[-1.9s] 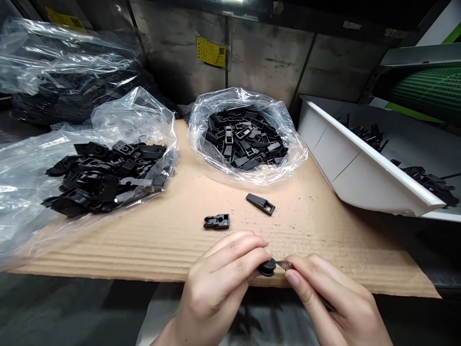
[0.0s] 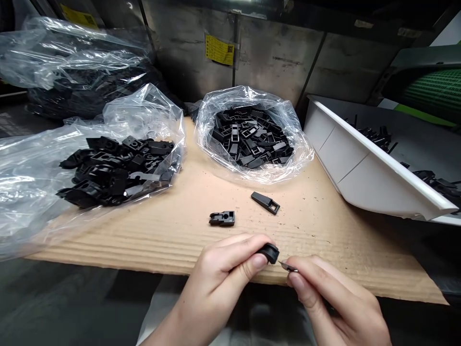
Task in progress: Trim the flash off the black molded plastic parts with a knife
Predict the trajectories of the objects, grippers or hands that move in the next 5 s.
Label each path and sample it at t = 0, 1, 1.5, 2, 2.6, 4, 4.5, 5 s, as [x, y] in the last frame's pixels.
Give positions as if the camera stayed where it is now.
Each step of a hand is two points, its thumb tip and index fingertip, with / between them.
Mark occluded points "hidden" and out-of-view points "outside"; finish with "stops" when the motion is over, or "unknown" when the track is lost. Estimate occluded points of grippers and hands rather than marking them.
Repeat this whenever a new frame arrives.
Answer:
black curved plastic clip: [268, 253] [268, 260] [264, 269] [266, 253] [261, 254] hidden hidden hidden
black curved plastic clip: [222, 218] [222, 218] [222, 218] [222, 218] [222, 218] [260, 247] [259, 249] [263, 250]
metal utility knife: hidden [274, 292] [295, 268] [309, 288] [312, 271] hidden hidden [284, 260]
left hand: [267, 257]/[282, 256] [259, 253]/[272, 273] [262, 261]/[283, 278] [262, 252]/[278, 243] [261, 263]/[265, 228] [259, 256]/[273, 242] [262, 259]/[275, 241] [265, 258]/[281, 246]

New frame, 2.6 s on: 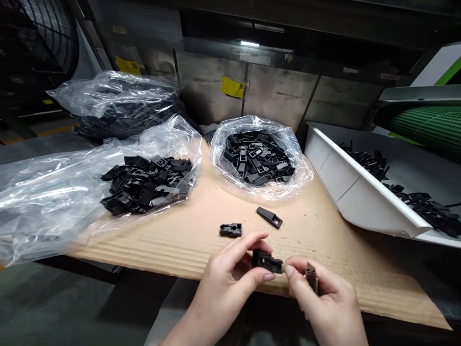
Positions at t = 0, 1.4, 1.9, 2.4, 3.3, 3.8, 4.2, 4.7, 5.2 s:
black curved plastic clip: [230, 230] [265, 256] [265, 257] [268, 258] [270, 248] [271, 258] [267, 257] [269, 260] [271, 261]
metal utility knife: [311, 279] hidden hidden [287, 268] [265, 308] [311, 258] [299, 263] [283, 269] [285, 268]
left hand: [266, 270]/[270, 238] [265, 263]/[277, 250] [267, 265]/[278, 249] [270, 265]/[284, 252] [267, 255]/[279, 243] [276, 267]/[280, 253] [271, 261]/[276, 246] [270, 260]/[283, 249] [269, 262]/[285, 257]

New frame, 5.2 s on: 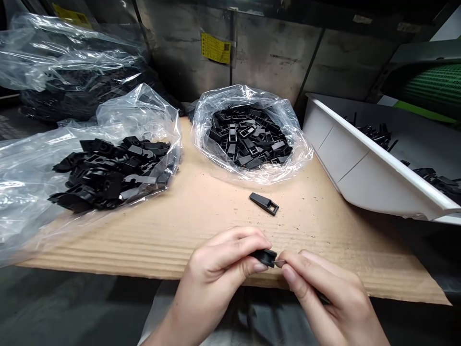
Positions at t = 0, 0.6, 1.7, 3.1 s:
black curved plastic clip: [264, 257] [265, 253] [270, 268] [270, 258]
metal utility knife: [281, 263] [309, 263] [308, 268] [335, 291]
left hand: [262, 259]/[282, 255] [267, 260]/[278, 257] [256, 266]/[283, 266] [275, 273]/[280, 249]
right hand: [288, 276]/[284, 294] [311, 279]/[296, 251] [313, 276]/[296, 266] [300, 260]/[290, 247]

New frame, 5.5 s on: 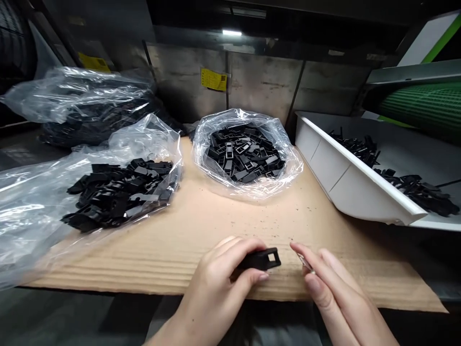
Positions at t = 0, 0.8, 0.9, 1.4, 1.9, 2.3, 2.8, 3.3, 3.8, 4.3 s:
flat black plastic lever with square hole: [259, 260] [260, 256] [260, 256] [260, 256] [262, 257] [262, 256] [259, 260] [251, 255] stops
white-handled craft knife: hidden [285, 262] [282, 262] [281, 262] [282, 264] [278, 260] [280, 244] [295, 259] [287, 279] [285, 277]
left hand: [258, 269]/[267, 255] [251, 260]/[266, 256] [252, 260]/[265, 255] [253, 263]/[266, 255] [254, 263]/[262, 273] [250, 260]/[263, 273] [251, 264]/[262, 273] [248, 245]/[254, 255] [246, 246]/[253, 259] [245, 248]/[251, 264]

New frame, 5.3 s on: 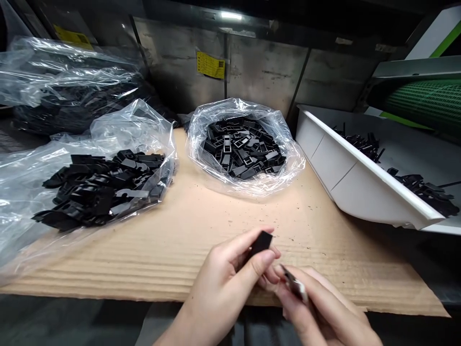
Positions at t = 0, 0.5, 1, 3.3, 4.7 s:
flat black plastic lever with square hole: [259, 246] [250, 251] [254, 260] hidden hidden
metal utility knife: hidden hidden hidden [305, 173] [409, 250]
black plastic sprue runner: hidden hidden hidden [272, 208] [319, 223]
black curved plastic clip: hidden hidden hidden [239, 209] [229, 230]
black curved plastic clip: hidden hidden hidden [249, 240] [234, 257]
flat black plastic lever with square hole: hidden hidden hidden [295, 214] [267, 218]
left hand: [275, 253]/[283, 246] [261, 256]/[267, 246] [264, 264]/[274, 261] [212, 256]/[220, 222] [232, 259]/[241, 248]

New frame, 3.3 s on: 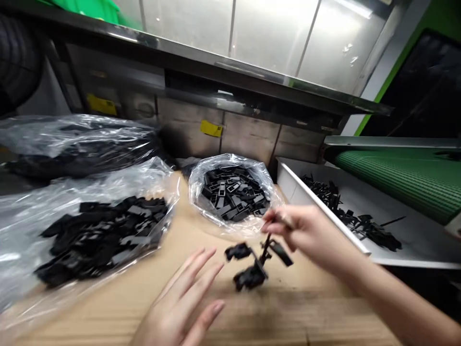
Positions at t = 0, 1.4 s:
metal utility knife: [285, 222] [365, 282]
black plastic sprue runner: [265, 250] [303, 263]
black curved plastic clip: [238, 252] [228, 274]
black curved plastic clip: [249, 279] [233, 303]
flat black plastic lever with square hole: [282, 254] [260, 260]
left hand: [215, 302]/[223, 265] [231, 305]/[238, 293]
right hand: [269, 222]/[265, 231] [331, 269]/[332, 272]

